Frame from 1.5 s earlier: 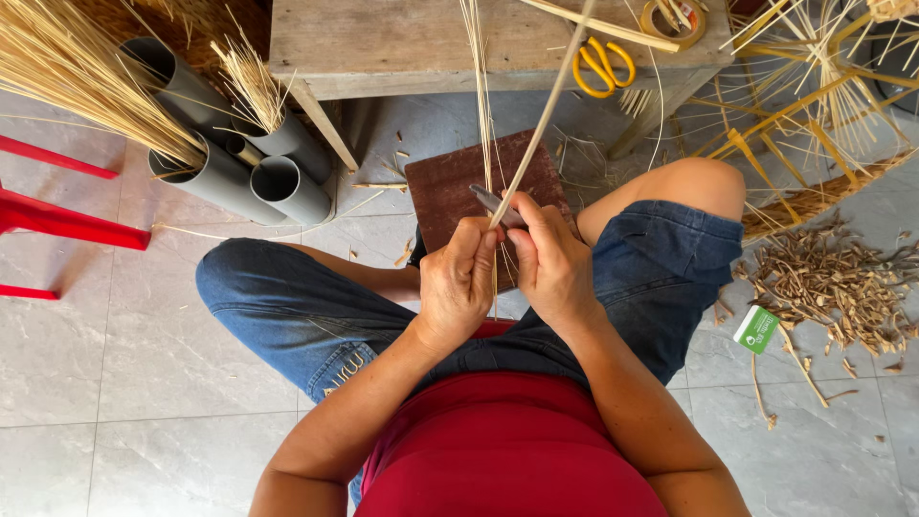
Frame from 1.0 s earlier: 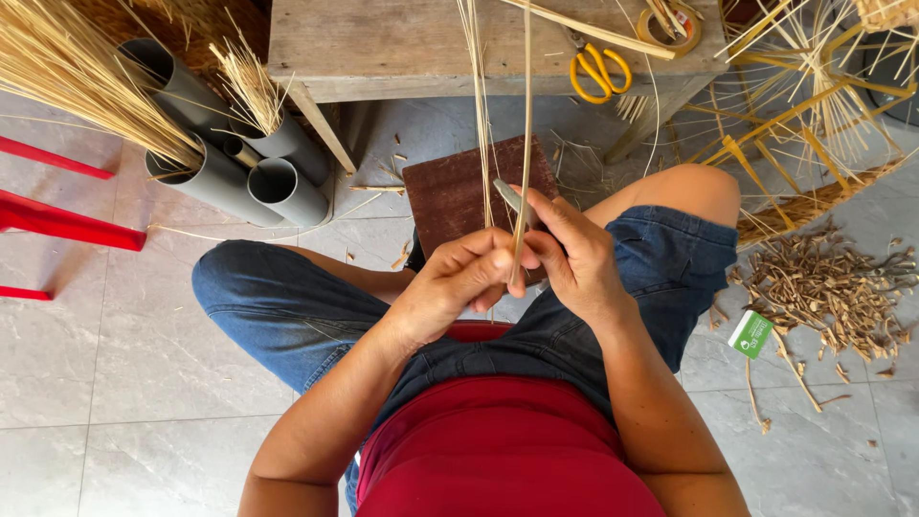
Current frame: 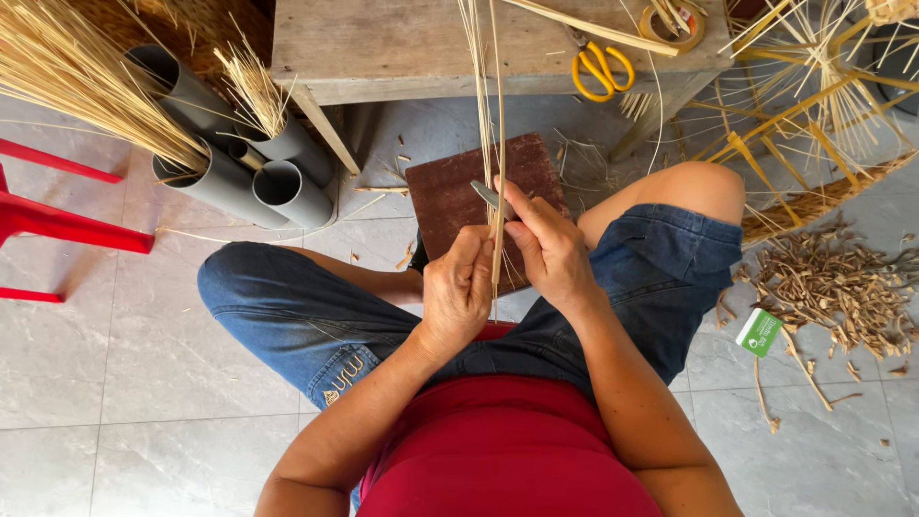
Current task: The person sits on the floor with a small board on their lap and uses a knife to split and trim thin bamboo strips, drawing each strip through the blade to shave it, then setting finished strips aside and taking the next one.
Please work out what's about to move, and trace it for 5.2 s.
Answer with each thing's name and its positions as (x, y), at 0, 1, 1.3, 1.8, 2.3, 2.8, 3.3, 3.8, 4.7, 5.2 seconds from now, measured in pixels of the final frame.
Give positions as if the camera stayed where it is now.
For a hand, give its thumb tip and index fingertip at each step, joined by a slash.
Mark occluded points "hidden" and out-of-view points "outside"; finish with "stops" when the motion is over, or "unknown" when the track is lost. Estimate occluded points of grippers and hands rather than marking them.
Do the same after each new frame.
small knife with black handle: (501, 205) (485, 171) (557, 92) (564, 86) (611, 41) (692, 25) (705, 71) (553, 141) (542, 159) (618, 138)
long thin bamboo strip: (501, 144) (494, 114) (539, 133) (524, 182) (544, 178) (518, 197) (444, 158) (516, 169) (516, 156) (587, 145)
left hand: (489, 244)/(494, 238) (482, 212)/(496, 230) (487, 267)/(496, 287) (474, 265)/(491, 255) (531, 189)/(535, 211) (480, 241)/(480, 262) (431, 187)/(448, 192) (519, 188)/(522, 182) (519, 179)/(523, 178) (505, 164)/(510, 162)
right hand: (508, 224)/(505, 180) (503, 182)/(497, 140) (565, 113)/(567, 77) (572, 113)/(579, 75) (611, 68)/(618, 33) (685, 33)/(696, 6) (680, 56)/(676, 62) (523, 143)/(526, 145) (517, 156)/(519, 158) (591, 125)/(591, 120)

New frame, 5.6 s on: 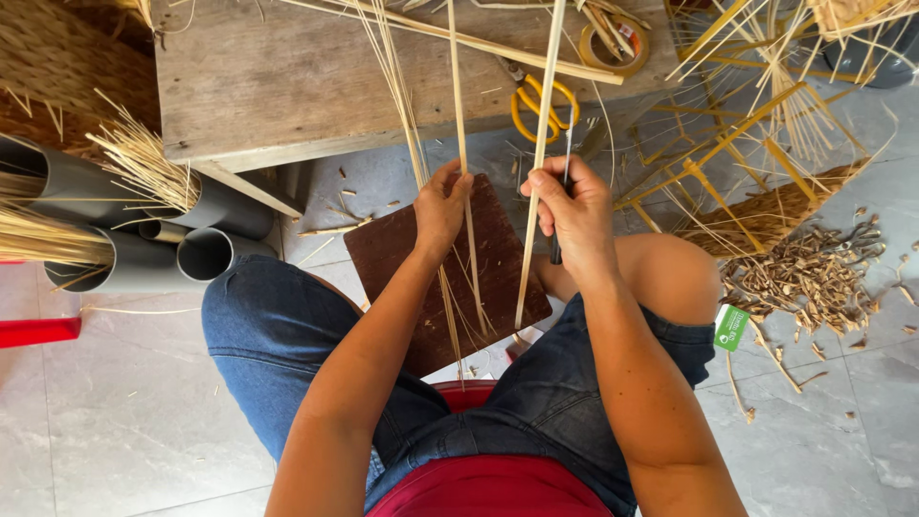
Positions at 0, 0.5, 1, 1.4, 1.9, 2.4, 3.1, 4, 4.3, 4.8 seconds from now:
small knife with black handle: (564, 184) (496, 223) (458, 359) (459, 302) (478, 268) (470, 217) (420, 245) (530, 470) (535, 456) (524, 452)
long thin bamboo strip: (540, 158) (425, 154) (274, 321) (312, 227) (413, 184) (432, 226) (366, 279) (347, 305) (341, 311) (342, 315)
left hand: (469, 173)/(460, 158) (407, 105)/(411, 69) outside (28, 148)/(38, 111) (124, 223)/outside (492, 412)/(523, 393) (484, 424)/(497, 401) (482, 453)/(489, 427) (468, 444)/(476, 418) (461, 450)/(468, 423)
right hand: (537, 173)/(536, 177) (469, 232)/(472, 234) (439, 383)/(442, 378) (436, 310)/(440, 314) (456, 276)/(456, 276) (441, 236)/(440, 242) (430, 280)/(416, 277) (549, 475)/(497, 421) (552, 458)/(497, 397) (543, 455)/(489, 397)

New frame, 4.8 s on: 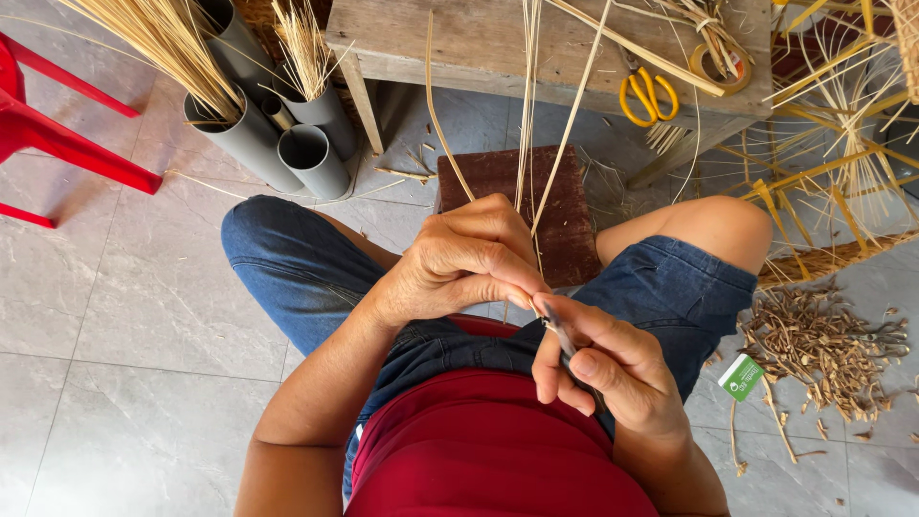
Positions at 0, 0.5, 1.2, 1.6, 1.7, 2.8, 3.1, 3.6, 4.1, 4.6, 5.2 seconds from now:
small knife with black handle: (569, 349) (577, 256) (601, 333) (617, 314) (583, 328) (565, 319) (563, 310) (564, 306) (561, 298) (565, 291) (560, 282)
long thin bamboo strip: (459, 175) (487, 154) (494, 282) (567, 249) (555, 248) (552, 272) (552, 273) (540, 264) (539, 260) (537, 253) (535, 248)
left hand: (527, 313)/(540, 292) (575, 372)/(613, 374) (634, 443)/(683, 464) (563, 256)/(562, 238) (558, 255)/(552, 239) (553, 271)/(549, 258) (557, 273)/(552, 259) (528, 271)/(535, 255) (518, 268)/(531, 255) (511, 267)/(535, 249) (525, 261)/(530, 252)
right hand: (586, 353)/(549, 297) (565, 267)/(550, 275) (607, 366)/(584, 358) (633, 309)/(601, 260) (597, 326)/(580, 257) (577, 309)/(571, 259) (575, 296)/(567, 259) (578, 295)/(561, 252) (575, 283)/(555, 248) (575, 264)/(555, 249) (568, 264)/(546, 243)

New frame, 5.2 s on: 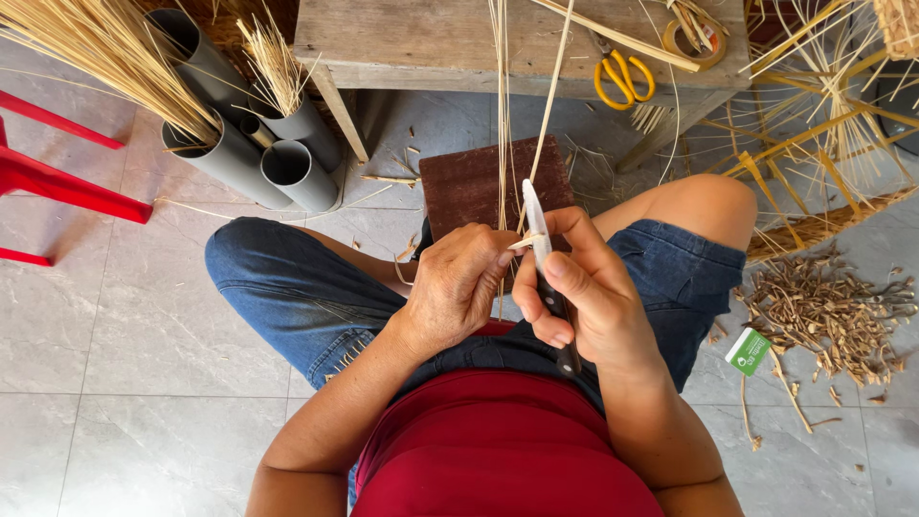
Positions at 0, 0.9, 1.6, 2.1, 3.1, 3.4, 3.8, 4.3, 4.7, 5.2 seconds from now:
small knife with black handle: (547, 276) (563, 296) (545, 311) (540, 295) (529, 288) (519, 289) (544, 289) (436, 337) (459, 263) (502, 197)
long thin bamboo strip: (520, 244) (484, 244) (500, 258) (507, 240) (501, 237) (498, 238) (482, 240) (431, 235) (449, 242) (488, 194)
left hand: (512, 257)/(515, 248) (520, 242)/(522, 238) (536, 258)/(527, 247) (505, 247)/(510, 239) (498, 247)/(503, 243) (491, 247)/(494, 240) (459, 245)/(456, 220) (441, 357)/(457, 383) (444, 385)/(443, 404) (397, 415)/(414, 393)
right hand: (553, 257)/(530, 238) (583, 277)/(549, 210) (560, 300)/(523, 239) (554, 278)/(523, 222) (538, 277)/(509, 226) (529, 276)/(498, 231) (564, 295)/(550, 244) (467, 343)/(450, 311) (468, 278)/(463, 231) (490, 209)/(496, 156)

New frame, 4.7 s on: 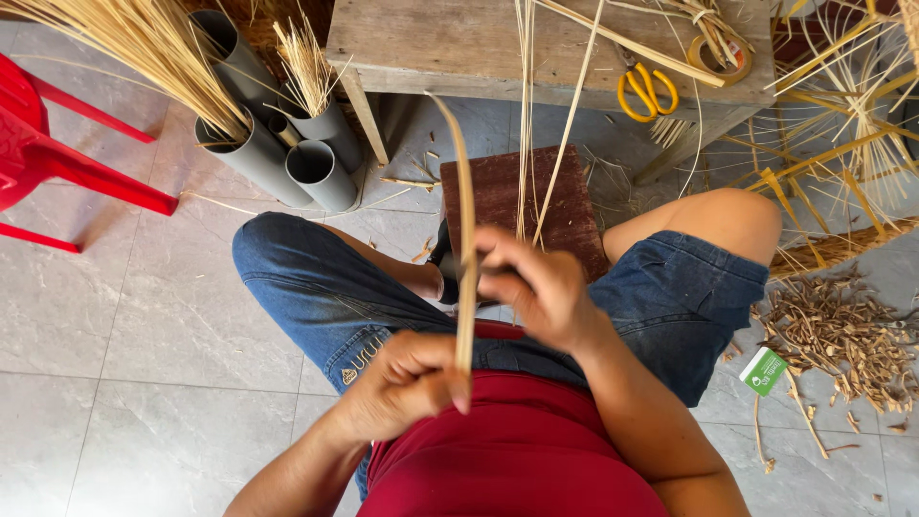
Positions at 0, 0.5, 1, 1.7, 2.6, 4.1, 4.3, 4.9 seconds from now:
small knife with black handle: (477, 266) (522, 202) (534, 190) (659, 114) (566, 215) (524, 220) (504, 231) (599, 255)
long thin bamboo strip: (468, 244) (507, 199) (521, 185) (555, 203) (527, 174) (479, 113) (472, 135) (562, 174)
left hand: (457, 385)/(455, 404) (408, 413)/(425, 393) (489, 242)/(510, 261) (419, 314)/(424, 341) (475, 237)/(493, 251) (465, 32)/outside (462, 22)/outside (556, 186)/(571, 148)
right hand: (485, 281)/(482, 234) (510, 214)/(518, 163) (521, 197)/(536, 152) (653, 127)/(668, 92) (546, 171)/(528, 166) (505, 218)/(500, 208) (496, 239)/(491, 235) (631, 245)/(611, 159)

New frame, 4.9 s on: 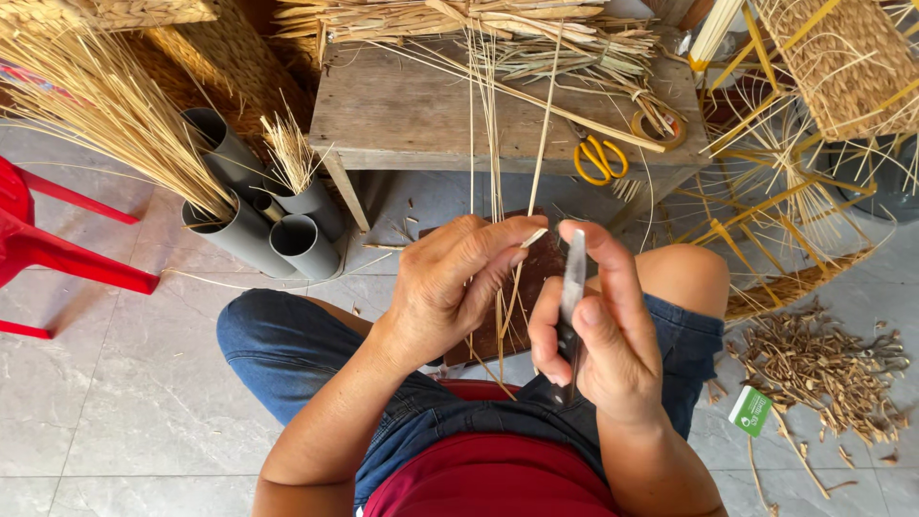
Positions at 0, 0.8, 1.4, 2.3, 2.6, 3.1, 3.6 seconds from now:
small knife with black handle: (570, 313) (560, 316) (560, 316) (565, 297) (552, 287) (545, 283) (491, 309)
long thin bamboo strip: (528, 241) (541, 262) (540, 260) (548, 260) (541, 241) (542, 230) (503, 179)
left hand: (525, 251)/(534, 219) (535, 276)/(541, 240) (528, 277)/(538, 242) (534, 275)/(540, 248) (528, 249)/(523, 231) (536, 238)/(517, 226) (512, 158)/(479, 129)
right hand: (597, 303)/(571, 226) (575, 302)/(562, 246) (573, 301)/(563, 255) (578, 279)/(571, 246) (562, 265)/(552, 225) (549, 259)/(541, 219) (467, 254)/(455, 227)

